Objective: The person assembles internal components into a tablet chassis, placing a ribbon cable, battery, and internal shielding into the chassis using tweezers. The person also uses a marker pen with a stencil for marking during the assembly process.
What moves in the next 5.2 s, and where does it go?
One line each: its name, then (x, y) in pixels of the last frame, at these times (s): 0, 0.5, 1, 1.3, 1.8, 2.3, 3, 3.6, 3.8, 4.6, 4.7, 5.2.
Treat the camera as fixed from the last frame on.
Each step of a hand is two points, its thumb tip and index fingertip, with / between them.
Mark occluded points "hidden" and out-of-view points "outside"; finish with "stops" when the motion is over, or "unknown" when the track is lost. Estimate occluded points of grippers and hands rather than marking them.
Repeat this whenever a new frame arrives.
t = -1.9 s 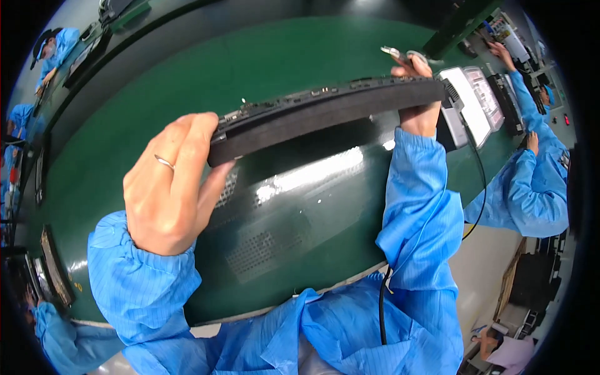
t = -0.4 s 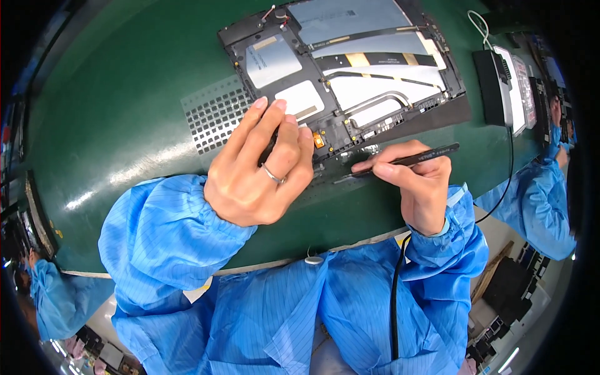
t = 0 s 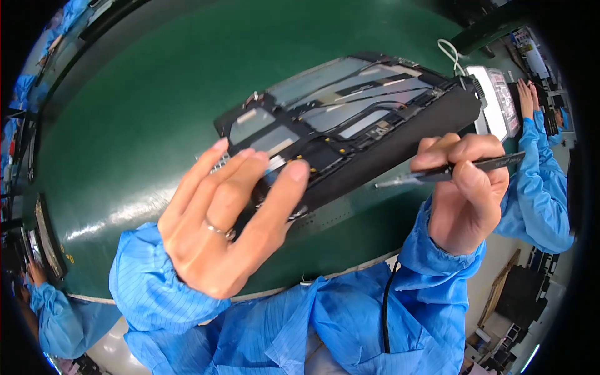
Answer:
black tablet chassis on foam tray: (342, 127) (335, 97) (349, 94) (352, 96) (354, 96) (355, 97) (246, 46) outside (188, 1) (175, 5) stops
black tweezers: (452, 171) (437, 131) (439, 129) (439, 130) (438, 131) (421, 185) (442, 195) (378, 182) (371, 182) (374, 153) (379, 150) (391, 138)
left hand: (260, 208)/(281, 166) (240, 205)/(238, 155) (248, 205)/(250, 155) (249, 206)/(251, 155) unknown
right hand: (458, 173)/(447, 153) (428, 127)/(419, 107) (427, 127)/(422, 107) (429, 126)/(424, 106) (428, 129)/(423, 109) (384, 182)/(414, 161) (411, 171)/(442, 160) (356, 173)/(370, 158) (349, 170)/(355, 159) (356, 150)/(356, 138) (360, 147)/(360, 135) (374, 137)/(377, 129)

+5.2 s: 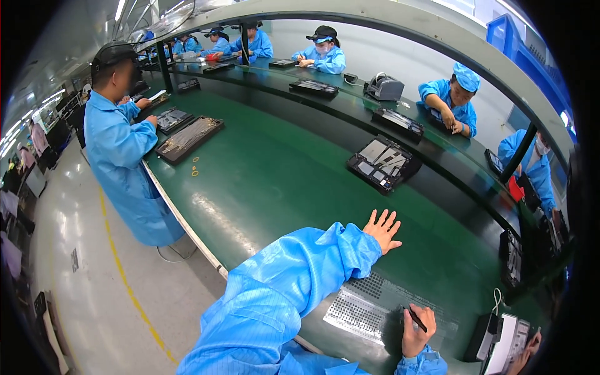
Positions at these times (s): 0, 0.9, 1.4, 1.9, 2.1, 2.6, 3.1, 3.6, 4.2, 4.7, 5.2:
black tweezers: (416, 319) (436, 321) (445, 322) (446, 323) (443, 319) (453, 312) (443, 303) (442, 303) (442, 306) (443, 308) (443, 311)
right hand: (407, 313)/(413, 307) (426, 317)/(429, 312) (437, 317)/(437, 311) (436, 319)/(439, 312) (433, 315)/(438, 309) (445, 306)/(443, 305) (435, 297)/(433, 298) (434, 298)/(431, 299) (434, 300)/(431, 301) (433, 303)/(432, 303) (434, 306)/(433, 305)

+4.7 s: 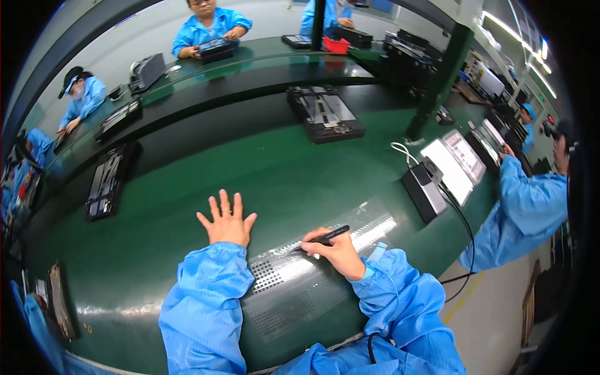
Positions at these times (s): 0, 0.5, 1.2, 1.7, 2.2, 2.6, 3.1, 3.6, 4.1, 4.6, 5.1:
black tweezers: (323, 237) (327, 239) (326, 237) (326, 237) (326, 236) (327, 234) (332, 235) (331, 234) (325, 259) stops
right hand: (305, 245)/(305, 243) (311, 245)/(310, 241) (310, 244)/(309, 240) (310, 245)/(309, 240) (309, 243)/(308, 240) (310, 243)/(309, 238) (314, 242)/(313, 239) (318, 239)/(317, 234) (315, 264)/(311, 258) (313, 267)/(309, 261) (311, 268)/(309, 261)

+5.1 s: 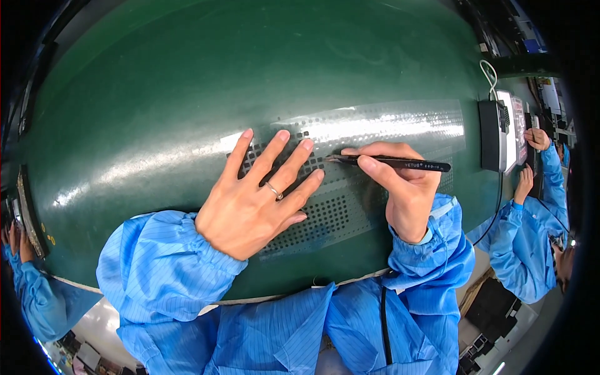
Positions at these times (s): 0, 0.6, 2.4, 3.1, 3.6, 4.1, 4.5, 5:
black tablet chassis on foam tray: outside outside (471, 159) (463, 178) (455, 179) (462, 177) (466, 179) (471, 182)
black tweezers: (389, 162) (389, 154) (542, 248) (532, 317) (527, 323) (533, 315) (531, 319) (535, 314)
right hand: (365, 163)/(363, 150) (374, 157)/(373, 144) (544, 253)/(547, 237) (518, 316)/(533, 313) (513, 321)/(530, 316) (518, 315)/(534, 310) (517, 319)/(533, 314) (522, 312)/(536, 310)

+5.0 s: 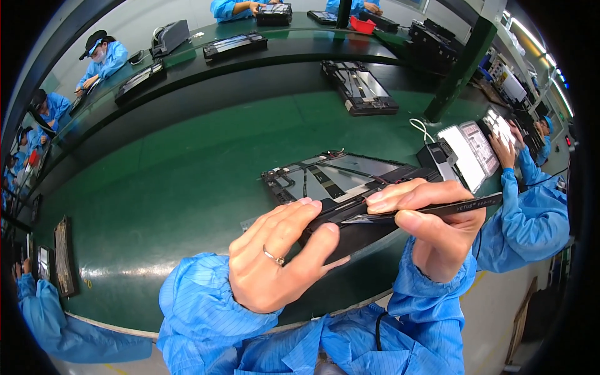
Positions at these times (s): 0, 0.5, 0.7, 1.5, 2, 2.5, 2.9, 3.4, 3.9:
black tablet chassis on foam tray: (347, 192) (363, 193) (375, 194) (419, 154) (401, 163) (387, 190) (385, 193) (384, 193) (387, 189)
black tweezers: (423, 212) (450, 207) (431, 220) (475, 120) (431, 128) (454, 199) (419, 232) (416, 233) (427, 218)
left hand: (330, 254)/(327, 223) (344, 252)/(355, 227) (364, 255)/(371, 224) (362, 191)/(363, 163) (364, 190)/(370, 153) (359, 234)/(367, 215) (361, 229)/(365, 214) stops
right hand: (403, 219)/(403, 205) (431, 211)/(449, 186) (395, 197)/(417, 181) (477, 115)/(473, 109) (439, 130)/(433, 124) (458, 211)/(448, 197) (406, 240)/(402, 232) (404, 240)/(400, 234) (423, 220)/(420, 218)

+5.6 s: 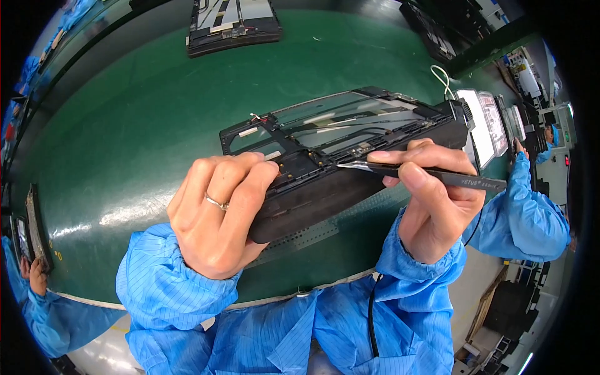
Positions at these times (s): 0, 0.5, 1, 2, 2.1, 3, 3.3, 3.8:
black tablet chassis on foam tray: hidden (342, 150) (175, 84) (110, 57) (105, 58) (98, 67) stops
black tweezers: (422, 174) (410, 224) (444, 212) (332, 151) (332, 151) (322, 150) (317, 150) (317, 141)
right hand: (414, 176)/(406, 155) (389, 209)/(402, 189) (422, 210)/(448, 193) (307, 160)/(306, 149) (306, 160)/(305, 148) (300, 155)/(298, 144) (294, 155)/(293, 147) (305, 145)/(303, 141)

